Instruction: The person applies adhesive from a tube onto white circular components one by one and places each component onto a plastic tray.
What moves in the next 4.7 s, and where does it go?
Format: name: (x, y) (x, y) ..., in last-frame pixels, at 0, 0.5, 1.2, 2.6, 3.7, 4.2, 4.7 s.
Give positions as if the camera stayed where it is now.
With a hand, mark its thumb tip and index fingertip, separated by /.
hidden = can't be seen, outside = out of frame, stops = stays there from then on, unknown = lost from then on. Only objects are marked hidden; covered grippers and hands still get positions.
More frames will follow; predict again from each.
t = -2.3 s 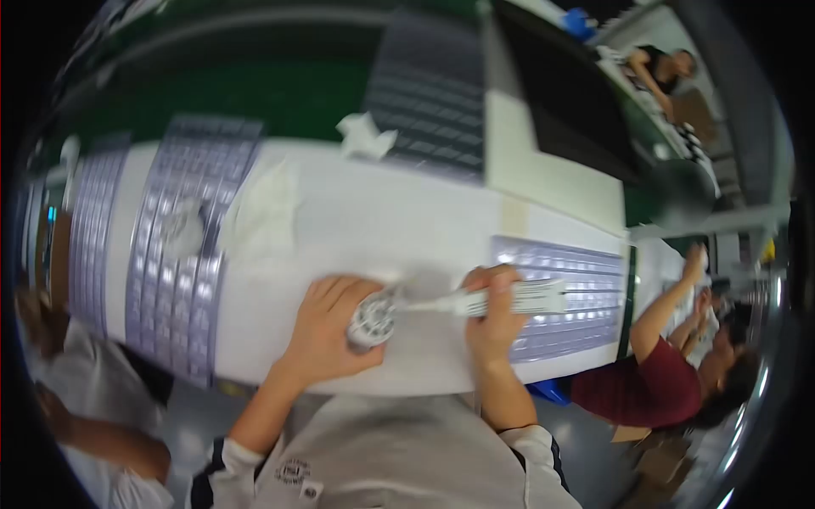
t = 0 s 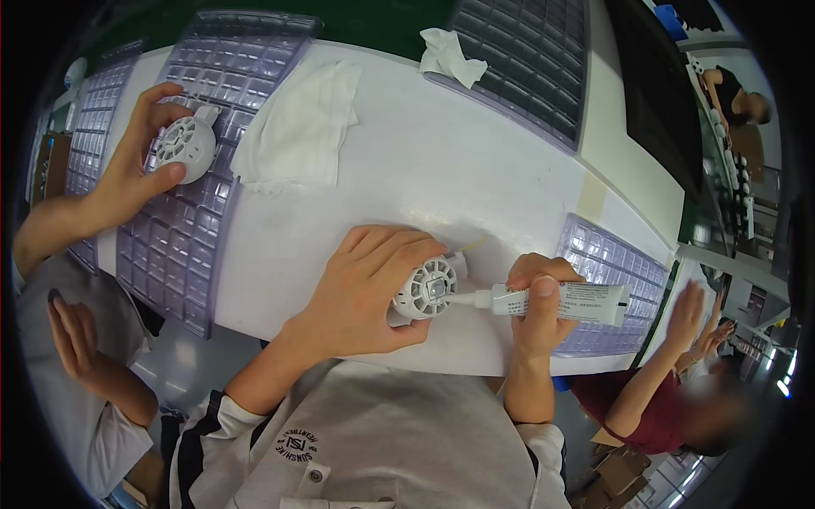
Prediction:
white adhesive tube: (548, 302) (592, 315) (651, 414) (617, 312) (558, 281) (571, 289) (559, 295)
white round vented component: hidden (389, 281) (171, 136) (171, 136) (171, 136) (171, 136) hidden
white round vented component: hidden (633, 259) (633, 259) (431, 287) (437, 287) (434, 285) (431, 281)
right hand: (539, 276)/(525, 278) (620, 301)/(583, 298) (680, 412)/(654, 408) (645, 284)/(611, 298) (561, 252)/(534, 262) (579, 260)/(548, 267) (541, 265)/(523, 275)

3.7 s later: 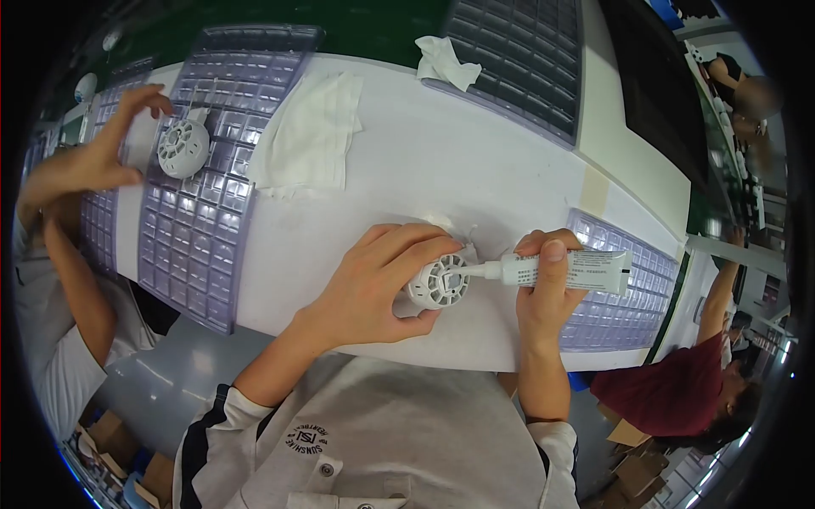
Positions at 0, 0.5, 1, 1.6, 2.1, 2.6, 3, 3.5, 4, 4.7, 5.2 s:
white adhesive tube: (555, 270) (568, 278) (557, 284) (563, 286) (599, 277) (615, 282) (625, 282) (619, 276) (675, 400) (650, 393) (559, 295)
white round vented component: (439, 281) (436, 279) (433, 275) (434, 276) (207, 175) (182, 150) stops
white round vented component: hidden hidden hidden hidden hidden hidden hidden (742, 350) (742, 350) (652, 375) (424, 292)
left hand: (429, 304)/(456, 246) (428, 306)/(454, 245) (427, 301)/(445, 240) (426, 301)/(444, 240) (245, 202)/(202, 143) (168, 164)/(119, 130) (422, 248)/(429, 220) (442, 254)/(445, 246) (595, 287)/(613, 256) (534, 312)/(559, 250) (420, 305)/(443, 248)
right hand: (556, 241)/(532, 252) (575, 248)/(546, 257) (537, 255)/(521, 266) (554, 256)/(536, 267) (619, 248)/(594, 260) (623, 252)/(590, 268) (637, 256)/(605, 269) (635, 245)/(606, 258) (693, 389)/(676, 387) (677, 380)/(654, 381) (569, 266)/(542, 277)

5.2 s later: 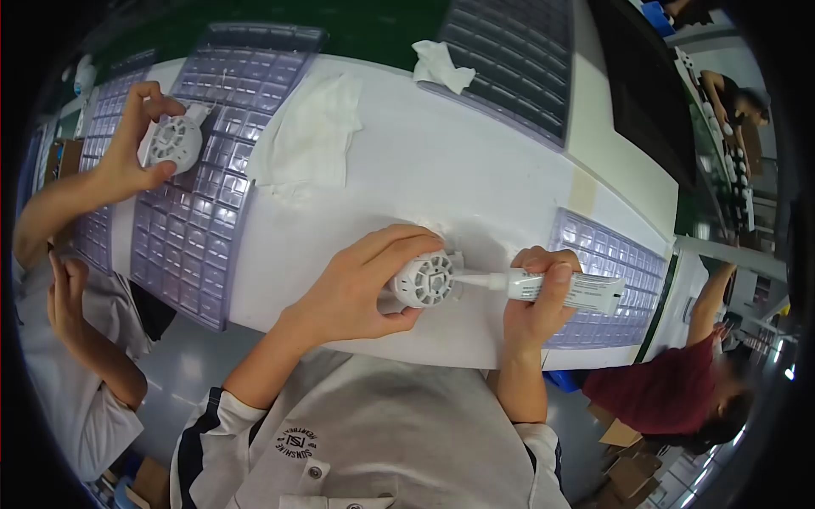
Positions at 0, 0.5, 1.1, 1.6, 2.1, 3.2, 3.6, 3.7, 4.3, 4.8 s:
white adhesive tube: (550, 288) (539, 279) (537, 276) (540, 289) (538, 286) (577, 282) (582, 284) (587, 295) (628, 433) (634, 358)
white round vented component: (424, 279) (424, 269) (428, 270) (428, 267) hidden (167, 182) (175, 171) stops
white round vented component: hidden hidden hidden hidden hidden hidden (694, 287) (694, 287) (670, 285) (515, 332)
right hand: (560, 259)/(533, 271) (548, 255)/(525, 262) (544, 250)/(522, 263) (539, 267)/(520, 274) (535, 257)/(519, 273) (609, 258)/(583, 268) (598, 258)/(578, 264) (602, 271)/(577, 274) (648, 431)/(629, 425) (642, 335)/(615, 334)

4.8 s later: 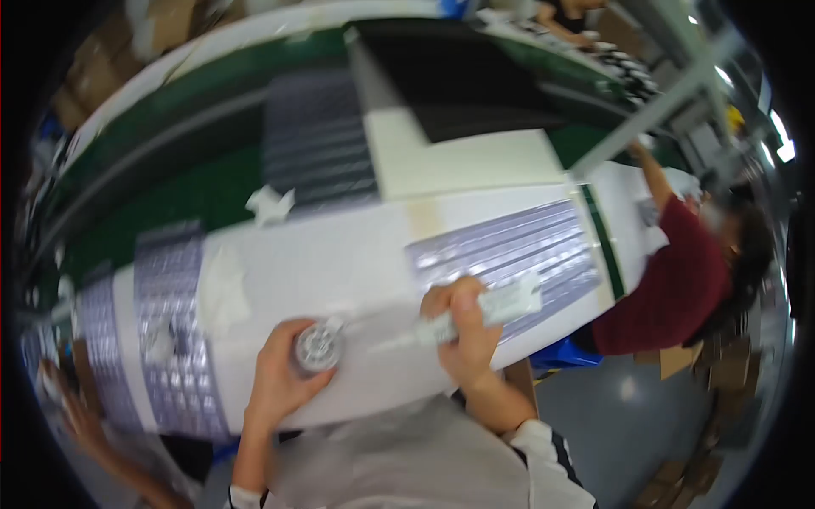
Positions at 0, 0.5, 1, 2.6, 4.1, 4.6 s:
white adhesive tube: (478, 314) (358, 303) (348, 301) (347, 307) (601, 353) (581, 359)
white round vented component: (318, 346) (279, 344) (288, 343) (301, 346) (180, 273) (180, 273)
white round vented component: hidden hidden hidden hidden (493, 233) (456, 265)
left hand: (332, 369)/(312, 323) (314, 366)/(302, 323) (316, 367)/(305, 323) (313, 362)/(300, 321) (429, 270)/(413, 226) (472, 292)/(450, 241)
right hand: (458, 292)/(444, 307) (343, 281)/(349, 300) (330, 287)/(341, 300) (328, 300)/(336, 307) (649, 333)/(616, 342) (618, 333)/(590, 349)

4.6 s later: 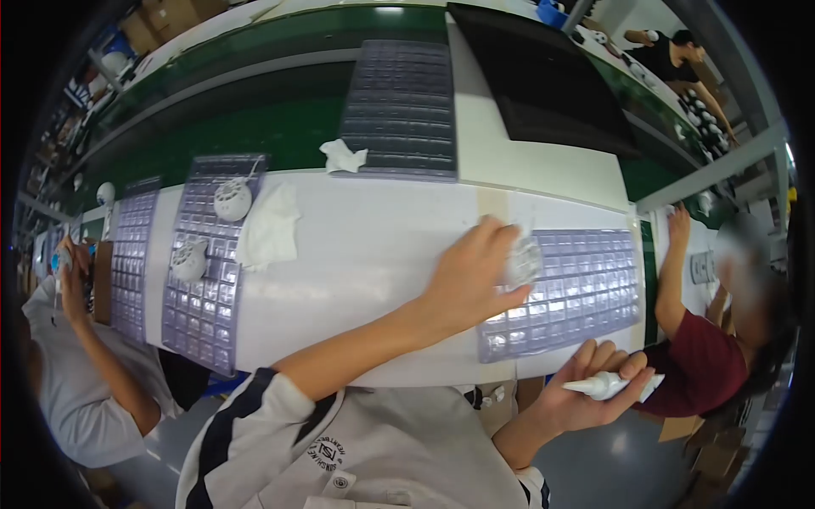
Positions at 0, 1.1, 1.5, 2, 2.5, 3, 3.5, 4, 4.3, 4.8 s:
white adhesive tube: (611, 386) (396, 273) (404, 271) (398, 279) (399, 279) (452, 264) (446, 261) (454, 262) (452, 264) (489, 269)
white round vented component: (520, 260) (333, 303) (334, 303) (335, 303) (326, 311) (316, 319) (170, 316) (171, 301) stops
white wiping cloth: (269, 227) (269, 227) (269, 227) (269, 227) (269, 227) (269, 227) (269, 227) (269, 227) (278, 219) (384, 245)
left hand: (525, 292)/(518, 235) (339, 328)/(341, 279) stops
right hand: (652, 369)/(622, 378) (388, 256)/(389, 267) (396, 251)/(402, 269) (386, 265)/(396, 277) (385, 264)/(395, 276) (472, 234)/(456, 255) (466, 228)/(445, 245) (474, 230)/(456, 247) (474, 225)/(455, 246) (510, 229)/(490, 253)

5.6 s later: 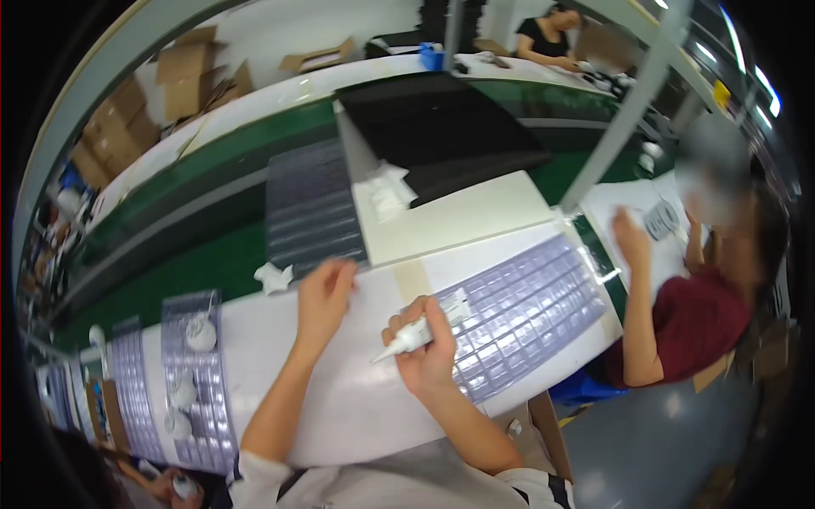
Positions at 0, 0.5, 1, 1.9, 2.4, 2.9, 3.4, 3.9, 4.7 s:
white adhesive tube: (423, 328) (435, 346) (580, 419) (334, 365) (320, 372) (319, 371) (319, 374) (317, 373) (349, 362)
white round vented component: hidden (518, 285) (494, 281) (254, 410) (265, 400) (265, 400) (264, 397) (229, 383) (176, 356)
left hand: (350, 268)/(354, 275) (399, 325)/(392, 313) (510, 289)/(484, 267) (305, 427)/(284, 391) stops
right hand: (430, 299)/(416, 323) (442, 318)/(416, 337) (615, 394)/(583, 411) (332, 337)/(334, 355) (309, 360)/(319, 370) (308, 359)/(319, 369) (310, 363)/(318, 371) (304, 363)/(317, 372) (346, 336)/(346, 356)

